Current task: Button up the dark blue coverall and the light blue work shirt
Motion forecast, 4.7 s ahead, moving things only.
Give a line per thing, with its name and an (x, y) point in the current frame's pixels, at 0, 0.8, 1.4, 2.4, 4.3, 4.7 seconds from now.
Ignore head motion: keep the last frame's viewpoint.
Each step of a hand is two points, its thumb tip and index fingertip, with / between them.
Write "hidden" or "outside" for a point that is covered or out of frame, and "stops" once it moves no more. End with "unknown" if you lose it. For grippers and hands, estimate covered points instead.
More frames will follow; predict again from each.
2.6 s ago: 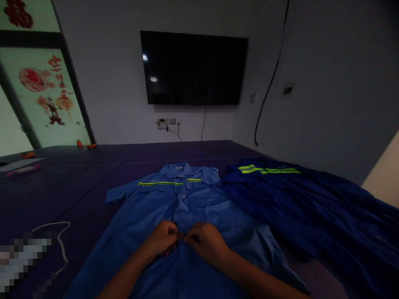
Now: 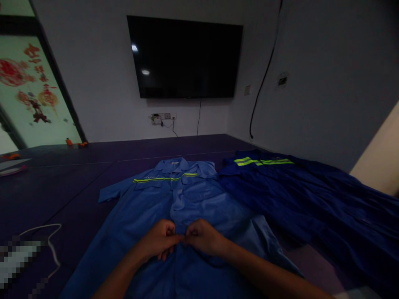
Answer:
left hand: (185, 237)/(176, 242) (188, 230)/(177, 243) (192, 252)/(178, 248) (185, 245)/(175, 249) (182, 249)/(176, 253) (183, 249)/(177, 254)
right hand: (184, 243)/(184, 248) (186, 241)/(186, 249) (186, 241)/(191, 249) (190, 236)/(187, 244) (188, 246)/(186, 240) unknown

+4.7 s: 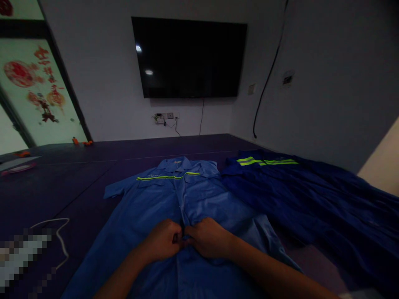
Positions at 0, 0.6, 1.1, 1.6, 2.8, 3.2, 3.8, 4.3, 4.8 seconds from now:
left hand: (185, 245)/(179, 250) (182, 247)/(177, 249) (182, 247)/(177, 248) (182, 246)/(178, 248) (180, 241)/(179, 245) (182, 244)/(178, 248) (180, 243)/(180, 247) (181, 244)/(181, 248) (194, 264)/(181, 259)

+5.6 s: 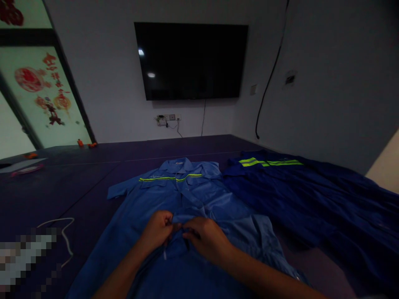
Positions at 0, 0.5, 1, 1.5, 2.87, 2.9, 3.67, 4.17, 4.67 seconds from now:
left hand: (185, 222)/(174, 230) (185, 226)/(177, 234) (186, 230)/(177, 235) (174, 245)/(174, 241) (182, 248)/(175, 250) stops
right hand: (186, 234)/(181, 233) (181, 241)/(184, 239) (180, 245)/(181, 244) (179, 246)/(181, 247) (189, 239)/(182, 247) (188, 237)/(182, 244) (185, 242)/(179, 241) (187, 242)/(183, 240) (188, 244)/(183, 245)

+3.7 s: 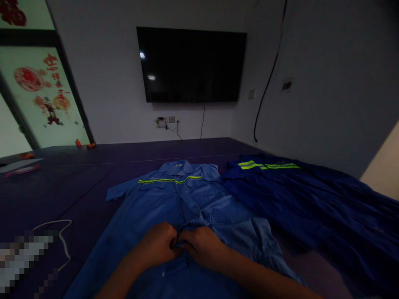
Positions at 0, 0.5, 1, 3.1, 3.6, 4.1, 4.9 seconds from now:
light blue work shirt: (184, 211) (184, 211) (184, 211) (185, 221) (183, 219) (184, 215) (181, 210)
right hand: (185, 245)/(179, 244) (187, 245)/(183, 243) (187, 247)/(182, 248) outside unknown

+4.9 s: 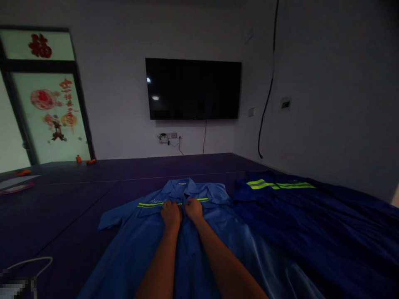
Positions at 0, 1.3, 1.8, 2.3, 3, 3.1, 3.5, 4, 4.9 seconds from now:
right hand: (188, 206)/(186, 206) (185, 199)/(182, 197) (184, 200)/(180, 199) stops

